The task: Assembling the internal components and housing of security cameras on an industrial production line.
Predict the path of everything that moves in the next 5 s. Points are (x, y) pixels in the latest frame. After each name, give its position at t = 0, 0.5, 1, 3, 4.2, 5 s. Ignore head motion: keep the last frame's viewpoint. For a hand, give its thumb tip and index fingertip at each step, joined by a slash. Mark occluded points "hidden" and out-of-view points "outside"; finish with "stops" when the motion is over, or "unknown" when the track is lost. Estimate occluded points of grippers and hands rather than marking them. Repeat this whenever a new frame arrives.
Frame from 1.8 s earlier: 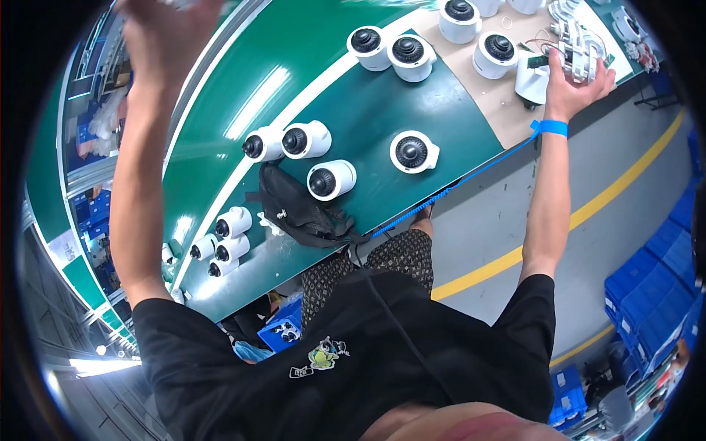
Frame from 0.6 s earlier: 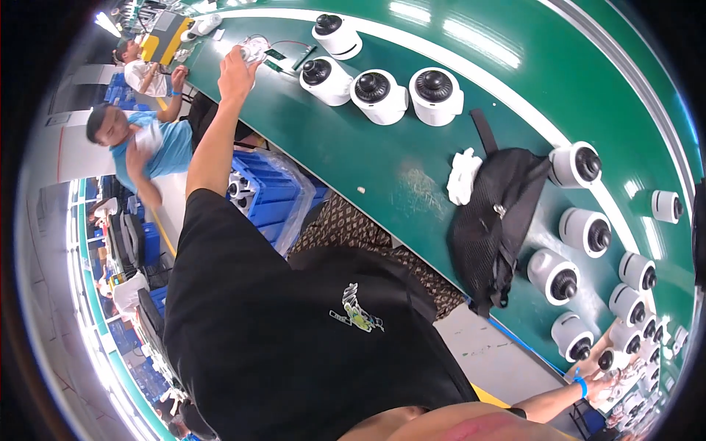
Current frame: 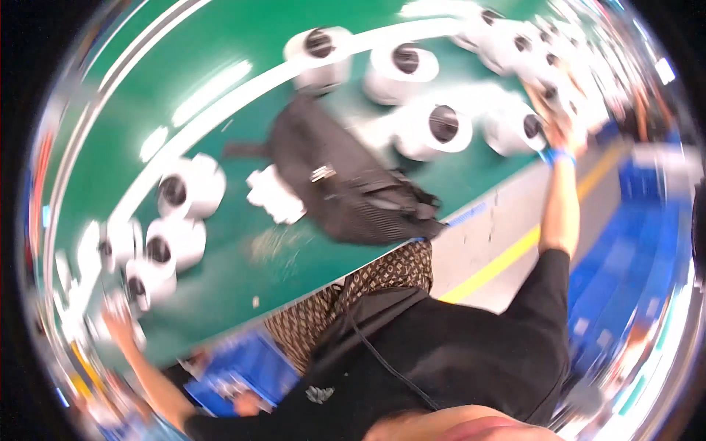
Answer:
white camera housing with black dome: (552, 93) (552, 93) (572, 100) (249, 301) (245, 301) (254, 308)
white geared inner mechanism: (567, 108) (585, 130) (572, 131) (289, 236) (279, 239) (279, 239)
white inner mechanism with wired board: (117, 303) (142, 296) stops
narrow green circuit board: hidden hidden (577, 107) (256, 299) (254, 317) (238, 332)
left hand: (122, 306)/(106, 299) (101, 172)/(113, 82) (555, 96)/(564, 85) (254, 323)/(226, 301) (265, 320)/(223, 301) (261, 318)/(231, 298)
right hand: (567, 110)/(577, 112) (577, 119)/(590, 130) (572, 120)/(582, 134) (287, 256)/(243, 252) (299, 303)/(269, 298) (269, 326)/(230, 313)

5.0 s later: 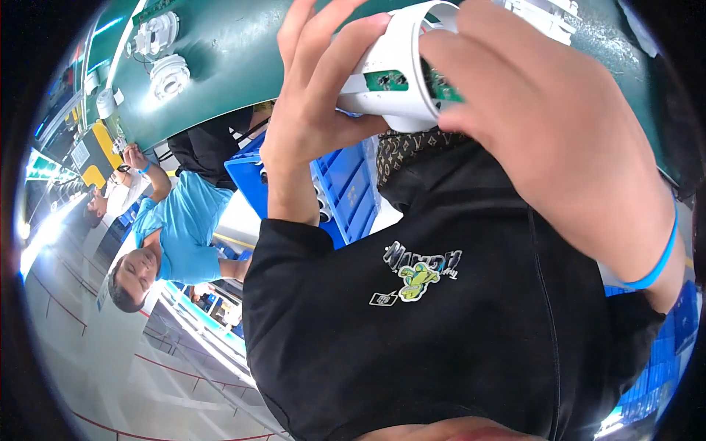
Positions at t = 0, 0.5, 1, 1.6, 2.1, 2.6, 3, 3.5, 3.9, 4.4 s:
white camera housing with black dome: (397, 66) (413, 61) (404, 64) (409, 67) (381, 45) (368, 61) (412, 74) (470, 224) (499, 221) (517, 217)
white geared inner mechanism: (541, 18) (541, 18) (541, 18) (541, 18) (478, 51) (437, 40) (412, 13) (498, 172) (548, 209) (561, 218)
narrow green circuit board: (406, 82) (408, 73) (385, 79) (383, 88) (370, 51) hidden hidden hidden hidden hidden
left hand: (404, 92)/(376, 14) (410, 95)/(404, 11) (427, 87)/(397, 7) (437, 110)/(388, 13) (402, 91)/(322, 3) (373, 118)/(319, 3) (388, 114)/(369, 23) (434, 204)/(489, 148) (492, 205)/(511, 173) (517, 186)/(535, 169)
right hand: (468, 115)/(390, 24) (465, 90)/(462, 62) (435, 74)/(445, 76) unknown

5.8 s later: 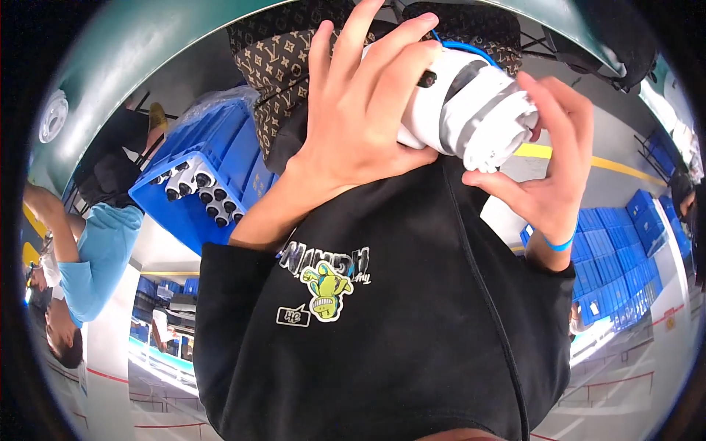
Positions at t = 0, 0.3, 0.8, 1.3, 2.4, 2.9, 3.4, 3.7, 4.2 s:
white camera housing with black dome: (425, 97) (430, 92) (407, 76) (396, 74) (411, 111) (421, 156) (418, 152) (432, 139) (192, 32)
white geared inner mechanism: (491, 119) (493, 86) (474, 80) (430, 149) (430, 196) hidden hidden hidden hidden
left hand: (442, 63)/(445, 41) (444, 96)/(440, 41) (443, 75)/(409, 15) (424, 107)/(369, 83) (407, 235)/(362, 8) (418, 220)/(376, 29) (433, 219)/(338, 28) (435, 218)/(368, 6) unknown
right hand: (466, 181)/(524, 74) (501, 125)/(522, 54) (481, 133)/(479, 31) (407, 182)/(479, 148) (422, 242)/(449, 88) (422, 252)/(478, 79) (413, 270)/(485, 60) (440, 261)/(508, 27) unknown

